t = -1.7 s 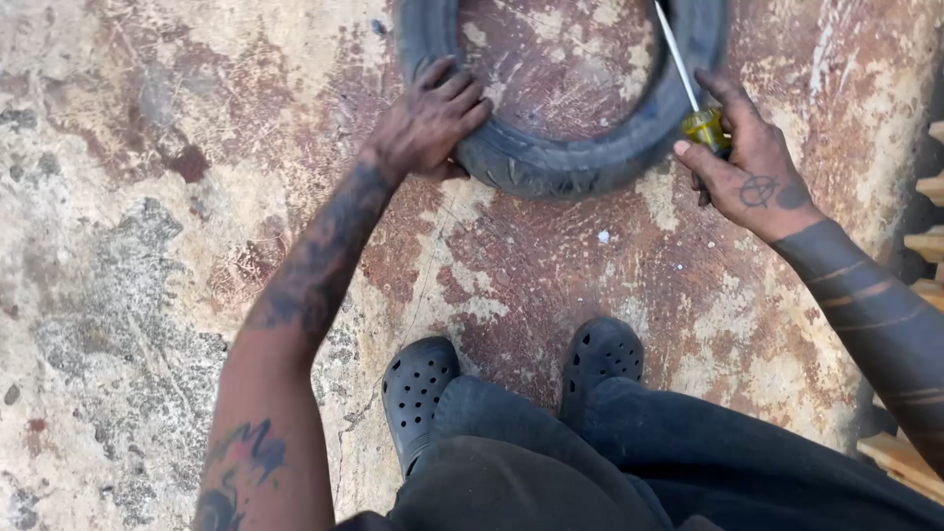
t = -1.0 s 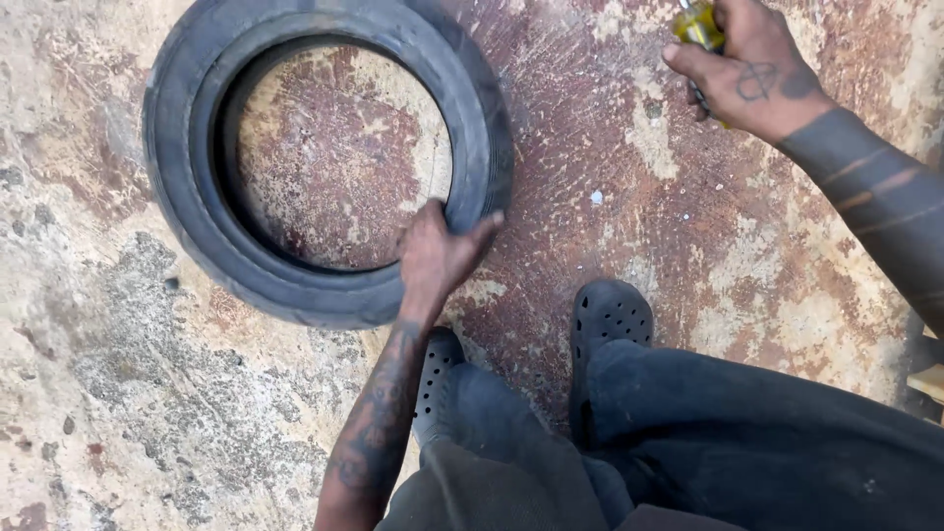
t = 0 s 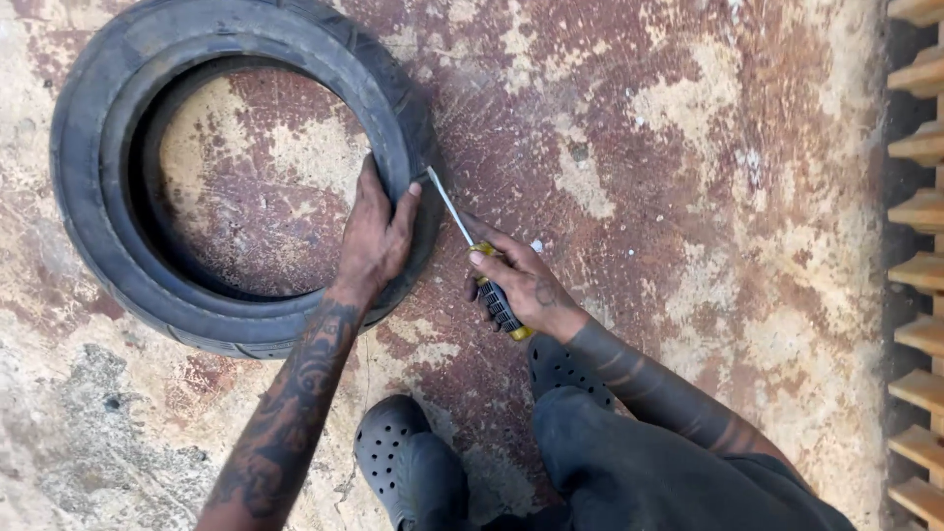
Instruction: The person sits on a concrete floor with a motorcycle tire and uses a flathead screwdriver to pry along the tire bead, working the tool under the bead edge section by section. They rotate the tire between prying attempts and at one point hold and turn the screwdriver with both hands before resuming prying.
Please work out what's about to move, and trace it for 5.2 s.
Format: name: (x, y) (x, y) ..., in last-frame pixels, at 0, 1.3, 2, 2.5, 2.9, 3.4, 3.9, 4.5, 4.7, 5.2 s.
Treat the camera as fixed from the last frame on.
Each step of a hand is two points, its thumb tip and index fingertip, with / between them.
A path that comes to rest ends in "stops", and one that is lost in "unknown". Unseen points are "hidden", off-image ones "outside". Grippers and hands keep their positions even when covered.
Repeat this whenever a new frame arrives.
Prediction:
flathead screwdriver with yellow and black handle: (479, 255) (468, 249) (461, 243) (461, 241) (459, 240) (457, 228) (458, 205) (473, 97) (512, 129) (513, 181)
left hand: (419, 183)/(372, 157) (438, 169)/(387, 166) (439, 141)/(396, 166) (448, 168)/(394, 162) (444, 155)/(397, 166) (435, 144)/(389, 162) (434, 137)/(401, 168) (419, 147)/(399, 168) (430, 141)/(345, 111) (424, 106)/(351, 79)
right hand: (477, 253)/(466, 217) (468, 249)/(464, 218) (459, 256)/(455, 213) (459, 254)/(457, 211) (457, 248)/(457, 206) (453, 235)/(453, 193) (449, 212)/(446, 167) (465, 106)/(472, 52) (502, 120)/(497, 106) (500, 179)/(498, 139)

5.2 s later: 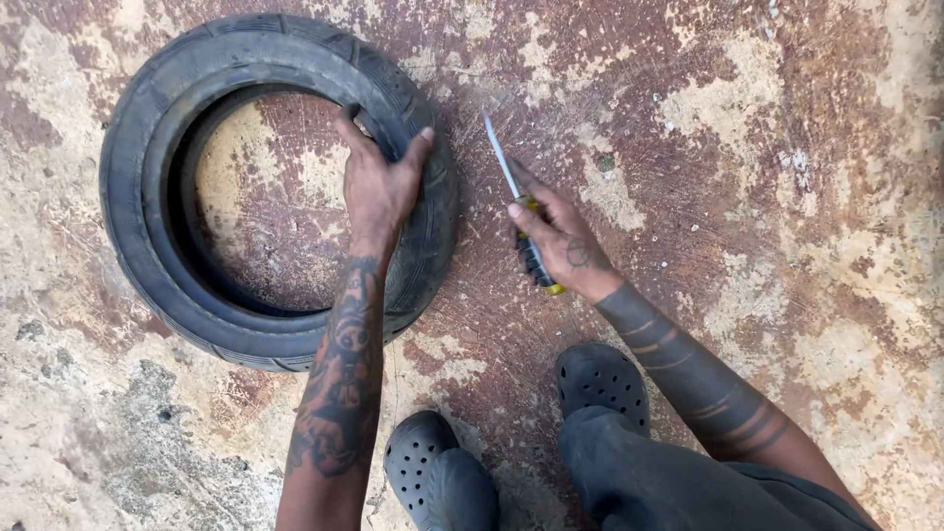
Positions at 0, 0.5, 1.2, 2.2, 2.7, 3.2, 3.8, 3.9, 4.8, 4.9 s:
black motorcycle tire: (280, 193) (277, 197) (274, 204) (278, 193) (264, 196) (268, 193) (274, 192) (273, 185) (267, 199) (257, 201)
flathead screwdriver with yellow and black handle: (522, 204) (477, 257) (475, 267) (470, 253) (464, 241) (458, 209) (541, 163) (549, 187) (518, 265) (504, 259)
left hand: (433, 133)/(364, 111) (421, 200)/(377, 155) (445, 193)/(386, 156) (447, 181)/(387, 166) (434, 157)/(394, 173) (430, 148)/(403, 168) (441, 123)/(350, 113) (426, 101)/(365, 99) (415, 260)/(375, 222) (419, 276)/(375, 228)
right hand: (508, 204)/(507, 162) (472, 261)/(467, 228) (470, 264)/(471, 232) (460, 252)/(463, 213) (455, 240)/(457, 197) (447, 213)/(447, 167) (550, 144)/(535, 101) (555, 177)/(541, 131) (517, 278)/(504, 235) (501, 276)/(492, 232)

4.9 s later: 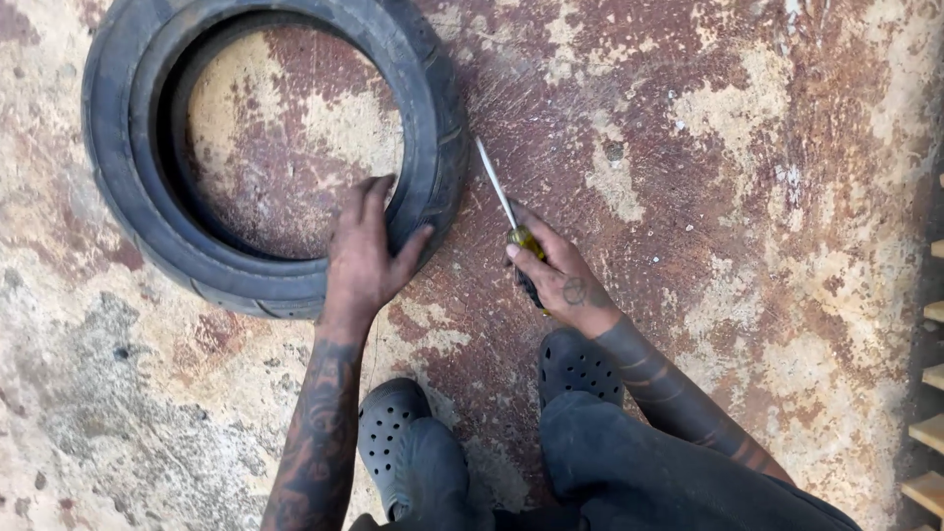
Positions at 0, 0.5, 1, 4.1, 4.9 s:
black motorcycle tire: (276, 128) (292, 117) (287, 124) (138, 412) (244, 157)
flathead screwdriver with yellow and black handle: (518, 232) (546, 274) (523, 266) (404, 232) (553, 113)
left hand: (429, 237)/(392, 180) (398, 292)/(367, 212) (401, 292)/(370, 222) (386, 358)/(414, 324) (467, 251)/(394, 193)
right hand: (514, 247)/(509, 203) (543, 293)/(529, 256) (514, 274)/(513, 253) unknown

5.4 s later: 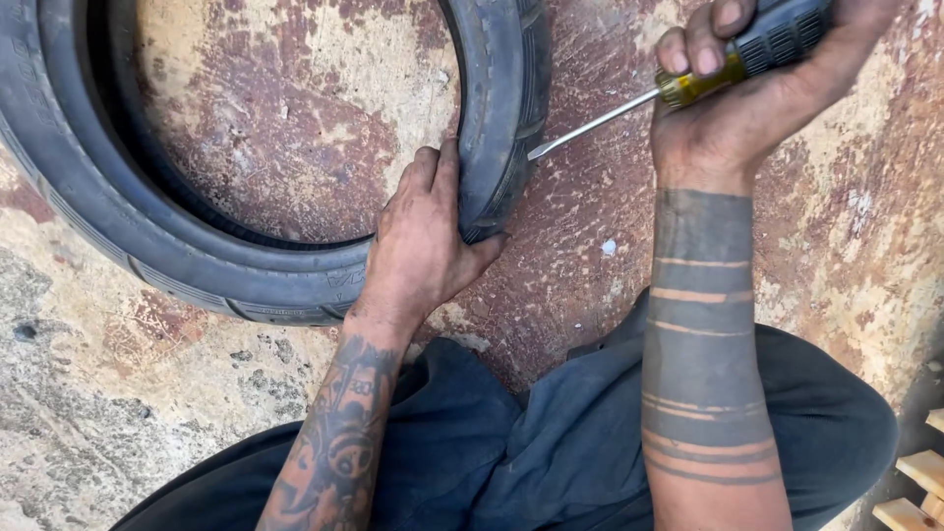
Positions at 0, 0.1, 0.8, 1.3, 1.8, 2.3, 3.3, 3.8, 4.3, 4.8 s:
black motorcycle tire: (258, 62) (256, 54) (264, 47) (269, 40) (267, 40) (255, 33) stops
flathead screwdriver with yellow and black handle: (683, 87) (681, 86) (690, 66) (674, 50) (629, 52) (611, 66) (598, 92) (678, 61) (670, 56) (627, 68)
left hand: (492, 239)/(444, 137) (495, 236)/(446, 137) (505, 225)/(448, 124) (514, 216)/(449, 117) (511, 186)/(438, 116) (503, 173)/(439, 124) (502, 193)/(442, 123) (503, 200)/(441, 124) (511, 178)/(442, 120) (511, 172)/(443, 114)
right hand: (884, 13)/(771, 10) (882, 13)/outside outside/(772, 3) outside outside outside outside/(637, 3) outside outside outside

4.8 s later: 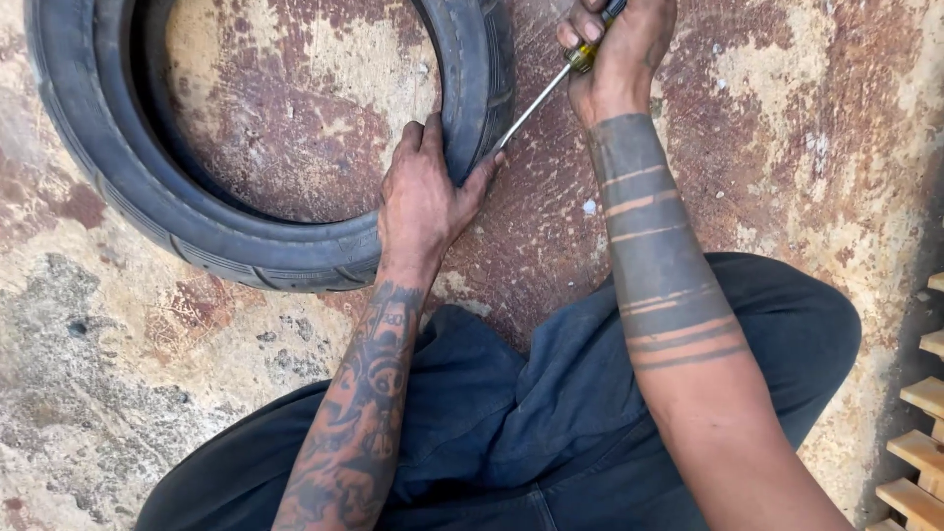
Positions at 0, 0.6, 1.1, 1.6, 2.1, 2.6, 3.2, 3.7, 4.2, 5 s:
black motorcycle tire: (271, 66) (271, 58) (271, 64) (279, 57) (292, 66) (287, 69) (295, 69) (286, 63) stops
flathead screwdriver with yellow and black handle: (583, 56) (615, 39) (606, 36) (599, 39) (586, 46) (578, 46) (549, 70) (618, 20) (602, 14) (540, 59)
left hand: (495, 156)/(432, 115) (489, 169)/(430, 113) (486, 171)/(434, 112) (487, 196)/(435, 114) (496, 161)/(435, 120) (494, 160)/(434, 122) (486, 186)/(436, 120) (485, 170)/(432, 109) stops

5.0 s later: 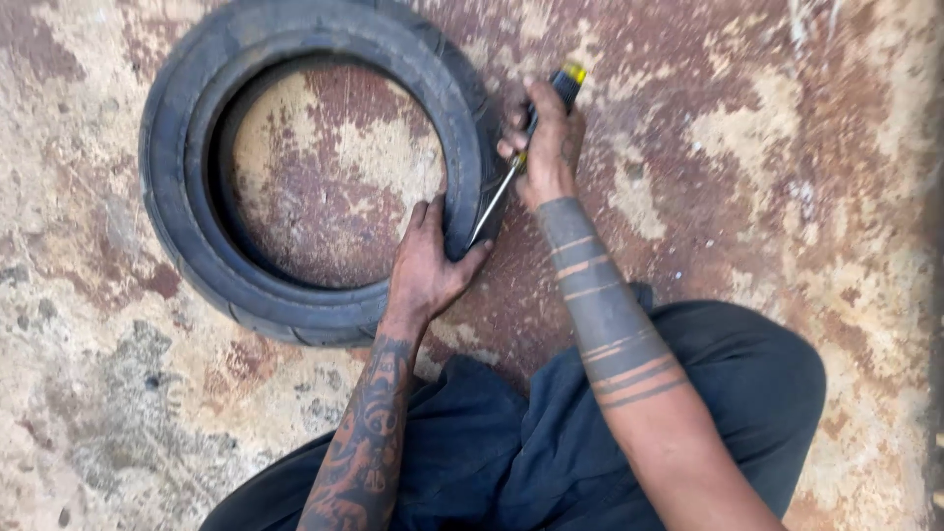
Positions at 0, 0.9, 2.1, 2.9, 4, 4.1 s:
black motorcycle tire: (323, 168) (355, 195) (319, 161) stops
flathead screwdriver with yellow and black handle: (521, 155) (588, 163) (574, 153) (537, 167) (569, 146) (570, 144)
left hand: (485, 246)/(438, 198) (459, 326)/(416, 259) (466, 266)/(429, 227) (481, 245)/(433, 227) stops
right hand: (530, 83)/(524, 93) (640, 88)/(620, 104) (632, 94)/(614, 101) (569, 97)/(556, 109) (625, 85)/(615, 78) (628, 85)/(618, 77)

